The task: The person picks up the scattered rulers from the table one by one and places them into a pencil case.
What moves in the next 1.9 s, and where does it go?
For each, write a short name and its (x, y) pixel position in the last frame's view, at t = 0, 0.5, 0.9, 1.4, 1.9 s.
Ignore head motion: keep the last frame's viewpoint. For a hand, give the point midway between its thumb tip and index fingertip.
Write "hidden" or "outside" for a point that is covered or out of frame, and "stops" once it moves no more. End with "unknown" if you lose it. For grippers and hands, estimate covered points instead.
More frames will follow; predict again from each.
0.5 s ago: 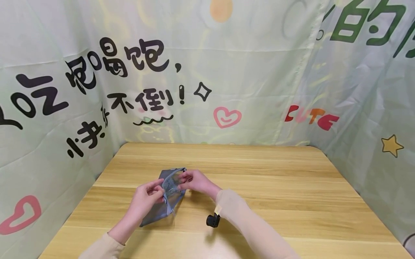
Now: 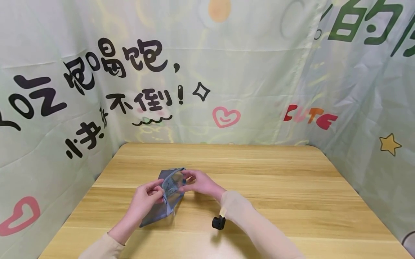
left hand: (166, 187) (170, 189) (176, 192) (181, 199) unknown
right hand: (183, 181) (192, 178) (201, 180) (211, 185) unknown

